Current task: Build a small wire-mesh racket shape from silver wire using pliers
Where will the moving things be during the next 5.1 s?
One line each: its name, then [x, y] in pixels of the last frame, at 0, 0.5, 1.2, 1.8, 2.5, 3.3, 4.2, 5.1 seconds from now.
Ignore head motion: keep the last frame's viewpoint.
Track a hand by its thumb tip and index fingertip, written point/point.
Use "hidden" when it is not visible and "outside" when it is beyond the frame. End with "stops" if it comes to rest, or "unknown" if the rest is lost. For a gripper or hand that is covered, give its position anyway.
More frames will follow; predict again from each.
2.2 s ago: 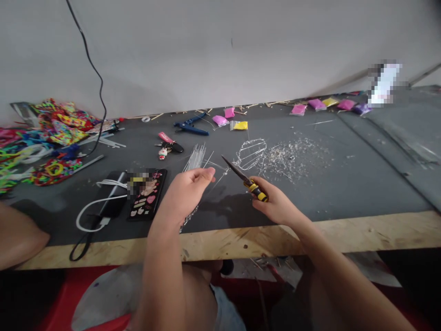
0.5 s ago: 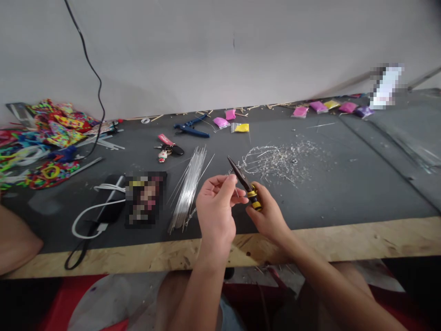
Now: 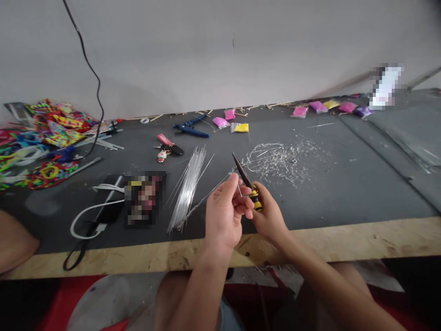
yellow and black needle-nose pliers: [252, 189] [253, 192] [256, 210] [254, 207] [247, 202] [250, 200] [247, 199] [251, 199]
silver wire-mesh racket: [234, 172] [235, 173] [236, 196] [228, 205] [224, 193] [224, 187] [223, 181] [228, 189]
left hand: [236, 176]/[243, 184] [245, 179]/[243, 186] [240, 204]/[243, 205] [223, 204]/[227, 206] [217, 196]/[219, 203] [224, 194]/[225, 190] [224, 186]/[224, 182] [221, 196]/[227, 191]
right hand: [248, 206]/[248, 186] [246, 209]/[241, 192] [261, 233]/[248, 221] [269, 222]/[246, 203] [259, 218]/[247, 202] [258, 215]/[247, 195] [251, 216]/[245, 193] [259, 221]/[245, 196]

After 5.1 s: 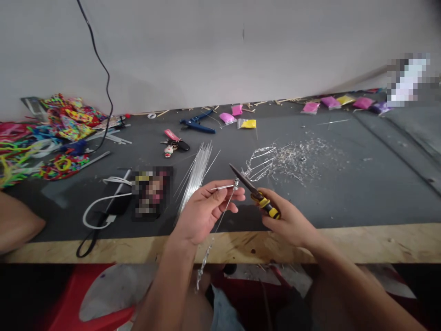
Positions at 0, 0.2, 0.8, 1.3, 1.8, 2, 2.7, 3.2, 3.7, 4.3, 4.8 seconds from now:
yellow and black needle-nose pliers: [258, 196] [255, 202] [255, 207] [253, 208] [249, 208] [249, 210] [251, 205] [253, 208] [261, 197] [255, 195] [258, 199]
silver wire-mesh racket: [236, 185] [232, 193] [230, 201] [227, 200] [222, 200] [221, 204] [225, 196] [227, 196] [234, 186] [235, 175] [239, 176]
left hand: [229, 191]/[235, 186] [231, 198]/[230, 195] [226, 209]/[236, 209] [236, 207]/[229, 211] [230, 206]/[227, 211] [229, 212]/[228, 216] [228, 201]/[218, 213] [223, 199]/[221, 209] [215, 189]/[221, 193] [247, 185]/[237, 171] [241, 183]/[242, 175]
right hand: [266, 218]/[252, 193] [265, 223]/[248, 199] [267, 225]/[248, 201] [266, 225]/[249, 202] [263, 226]/[246, 204] [265, 227]/[245, 207] [265, 223]/[249, 204] [268, 226]/[251, 207] [272, 221]/[256, 199] [259, 220]/[249, 203] [264, 224]/[257, 217]

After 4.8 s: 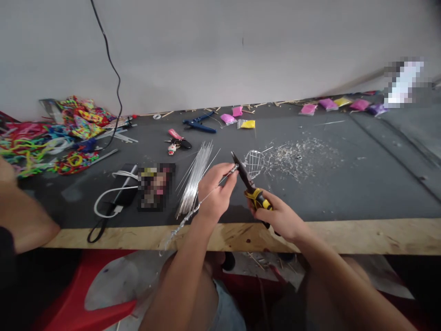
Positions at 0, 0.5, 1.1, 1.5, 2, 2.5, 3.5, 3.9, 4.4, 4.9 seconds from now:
yellow and black needle-nose pliers: [252, 191] [269, 208] [269, 214] [272, 224] [276, 201] [276, 195] [256, 184] [255, 182] [266, 184] [264, 195]
silver wire-mesh racket: [234, 169] [246, 193] [244, 199] [246, 221] [258, 193] [254, 187] [235, 168] [234, 164] [240, 177] [236, 195]
left hand: [236, 175]/[236, 168] [240, 198]/[251, 187] [233, 199]/[246, 192] [235, 215]/[246, 212] [243, 194]/[241, 196] [256, 188]/[263, 193] [234, 174]/[236, 170] [233, 171]/[235, 165] [231, 175]/[237, 178] [230, 193]/[235, 195]
right hand: [257, 214]/[251, 207] [283, 234]/[271, 227] [284, 240]/[266, 230] [287, 246]/[275, 242] [286, 228]/[275, 218] [286, 214]/[267, 193] [262, 205]/[252, 186] [263, 202]/[252, 184] [278, 202]/[258, 183] [282, 212]/[255, 195]

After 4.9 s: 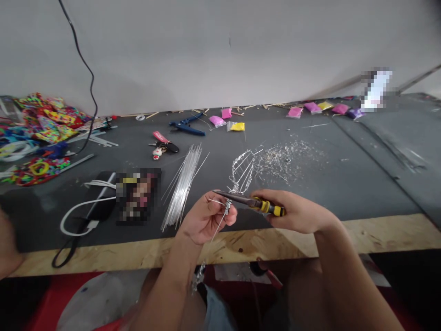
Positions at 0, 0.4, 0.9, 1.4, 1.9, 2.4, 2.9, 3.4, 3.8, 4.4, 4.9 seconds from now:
yellow and black needle-nose pliers: [256, 203] [250, 217] [252, 215] [255, 208] [251, 200] [248, 196] [246, 193] [244, 194] [243, 197] [251, 195] [235, 205]
silver wire-mesh racket: [227, 205] [222, 219] [226, 220] [227, 207] [227, 194] [225, 191] [221, 185] [219, 187] [218, 189] [229, 179] [211, 183]
left hand: [221, 206]/[226, 206] [216, 225]/[222, 219] [225, 224]/[231, 229] [233, 215]/[231, 215] [233, 199]/[229, 205] [210, 187]/[222, 190] [224, 192]/[226, 190] [224, 191]/[220, 198] [214, 192]/[216, 200] [208, 186]/[211, 180] [221, 183]/[212, 175]
right hand: [274, 220]/[247, 203] [270, 228]/[245, 213] [272, 227]/[247, 212] [272, 222]/[250, 209] [269, 217]/[250, 203] [263, 214]/[246, 196] [259, 212]/[243, 192] [257, 214]/[241, 194] [255, 219]/[239, 200] [258, 223]/[247, 212] [239, 232]/[230, 222]

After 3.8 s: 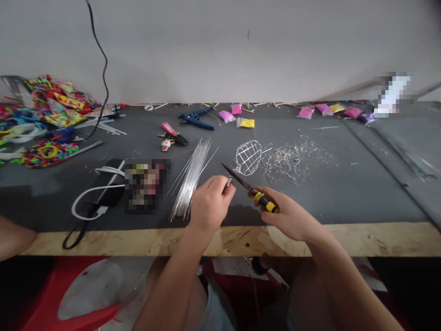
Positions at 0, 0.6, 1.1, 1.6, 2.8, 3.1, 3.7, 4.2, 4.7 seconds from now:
yellow and black needle-nose pliers: [254, 192] [263, 191] [248, 199] [253, 204] [256, 209] [254, 202] [264, 199] [260, 208] [257, 209]
silver wire-mesh racket: [229, 182] [241, 173] [225, 176] [227, 185] [230, 204] [228, 194] [242, 190] [233, 198] [228, 204]
left hand: [225, 185]/[227, 193] [221, 178]/[223, 172] [235, 176]/[226, 167] [225, 189]/[232, 180] [231, 211]/[227, 208] [230, 198]/[226, 201] [230, 194]/[238, 191] [227, 201]/[229, 204] [228, 207]/[223, 205]
right hand: [265, 214]/[249, 195] [269, 218]/[259, 207] [251, 226]/[241, 215] [261, 230]/[250, 221] [272, 227]/[254, 213] [267, 221]/[252, 208] [275, 225]/[259, 209] [272, 231]/[254, 216] [272, 228]/[250, 210]

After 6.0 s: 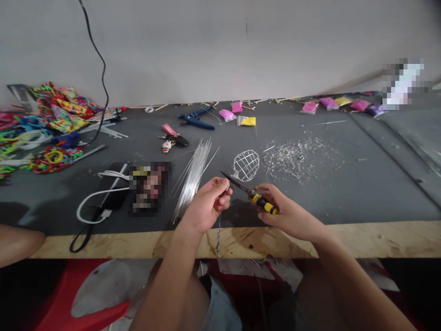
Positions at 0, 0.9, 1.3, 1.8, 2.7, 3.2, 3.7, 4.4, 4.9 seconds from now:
yellow and black needle-nose pliers: [253, 195] [254, 194] [274, 191] stops
silver wire-mesh racket: [228, 186] [228, 178] [208, 173] [243, 189] [271, 195] [268, 195] [268, 187] [264, 185] [233, 175]
left hand: [228, 181]/[225, 188] [229, 173]/[227, 183] [210, 168]/[216, 172] [244, 194]/[251, 203] [275, 204]/[281, 211] [275, 201]/[273, 215] [266, 194]/[266, 195] [263, 193]/[267, 196] [234, 183]/[236, 184]
right hand: [262, 213]/[254, 194] [261, 209]/[261, 209] [280, 203]/[278, 200] [284, 186]/[283, 173] [277, 187]/[273, 179] [272, 190]/[273, 184] [276, 177]/[278, 173] [277, 176]/[276, 172] [278, 210]/[277, 191]

